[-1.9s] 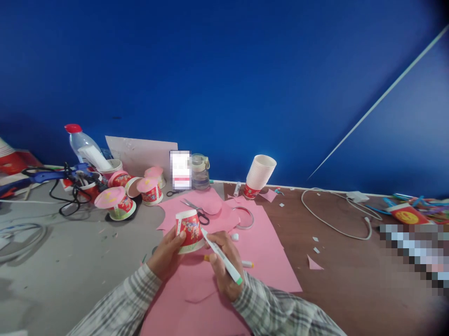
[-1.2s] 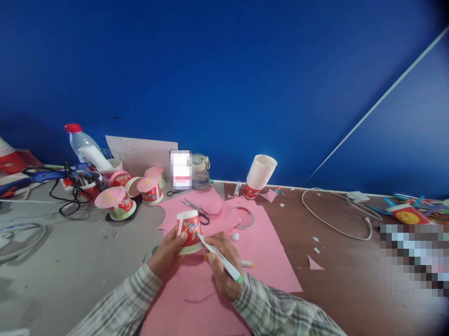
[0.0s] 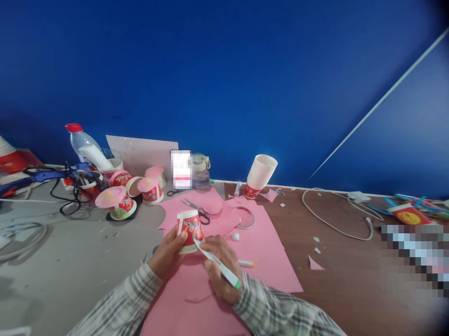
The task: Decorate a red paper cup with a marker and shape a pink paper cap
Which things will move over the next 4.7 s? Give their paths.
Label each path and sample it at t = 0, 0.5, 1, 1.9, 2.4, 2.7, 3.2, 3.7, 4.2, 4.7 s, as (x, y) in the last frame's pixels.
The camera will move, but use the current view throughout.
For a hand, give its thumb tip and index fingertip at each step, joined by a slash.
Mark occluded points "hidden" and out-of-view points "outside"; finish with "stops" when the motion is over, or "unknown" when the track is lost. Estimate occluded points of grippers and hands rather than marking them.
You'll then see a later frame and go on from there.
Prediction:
white marker with green end: (218, 264) (222, 258) (221, 256) (225, 259) (225, 246) (223, 244) (221, 246) (220, 247) (225, 246) (227, 247)
right hand: (208, 257)/(200, 248) (212, 252)/(205, 242) (212, 251)/(206, 242) (216, 253)/(208, 239) (214, 243)/(214, 227) (211, 245)/(212, 227) (209, 246)/(209, 228) (209, 248)/(207, 232) (210, 245)/(212, 229) unknown

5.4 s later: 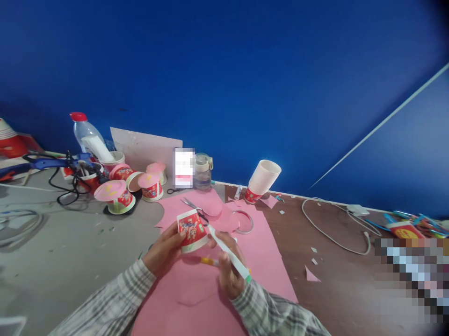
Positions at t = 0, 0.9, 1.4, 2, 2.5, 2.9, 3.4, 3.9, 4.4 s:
white marker with green end: (230, 255) (225, 254) (225, 252) (226, 251) (229, 248) (231, 246) (232, 244) stops
right hand: (225, 253)/(215, 236) (222, 251)/(208, 251) (221, 247)/(208, 248) (222, 245)/(209, 247) (224, 242)/(213, 245) (226, 240)/(214, 243) (230, 238)/(215, 241) stops

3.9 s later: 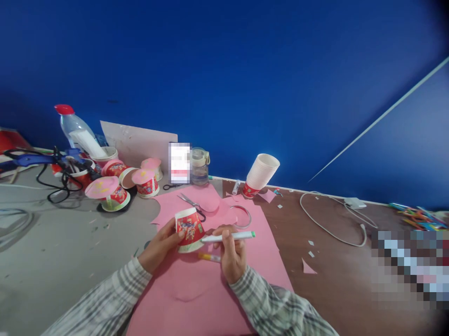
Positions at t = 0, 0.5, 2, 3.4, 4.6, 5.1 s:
white marker with green end: (229, 237) (228, 238) (228, 238) (234, 230) (210, 258) (218, 258)
left hand: (185, 234)/(191, 217) (185, 234)/(191, 218) (183, 234)/(190, 219) (181, 235)/(187, 217) (179, 227)/(192, 216) (186, 234)/(193, 218)
right hand: (226, 231)/(212, 236) (225, 231)/(212, 238) (224, 230)/(213, 239) (235, 224)/(221, 219) (204, 248)/(196, 238) (207, 249)/(204, 240)

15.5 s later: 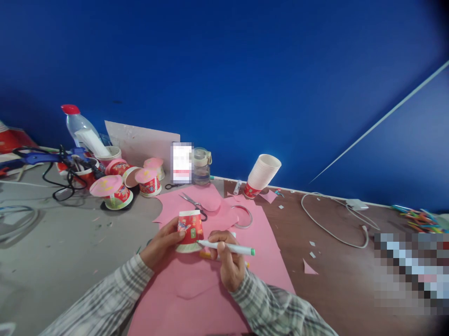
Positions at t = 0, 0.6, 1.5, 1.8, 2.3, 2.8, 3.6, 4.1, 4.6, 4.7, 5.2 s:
white marker with green end: (227, 247) (228, 248) (228, 245) (227, 245) (227, 245) (228, 246) (219, 249) (213, 255) (223, 251) (223, 249) (222, 254)
right hand: (222, 243)/(210, 243) (223, 242)/(211, 247) (223, 240)/(211, 243) (220, 240)/(210, 241) (220, 239)/(210, 243) (222, 239)/(212, 243) (207, 244)/(203, 234) (204, 246)/(199, 238) (217, 246)/(205, 238) (215, 244)/(205, 239) (214, 247)/(202, 246)

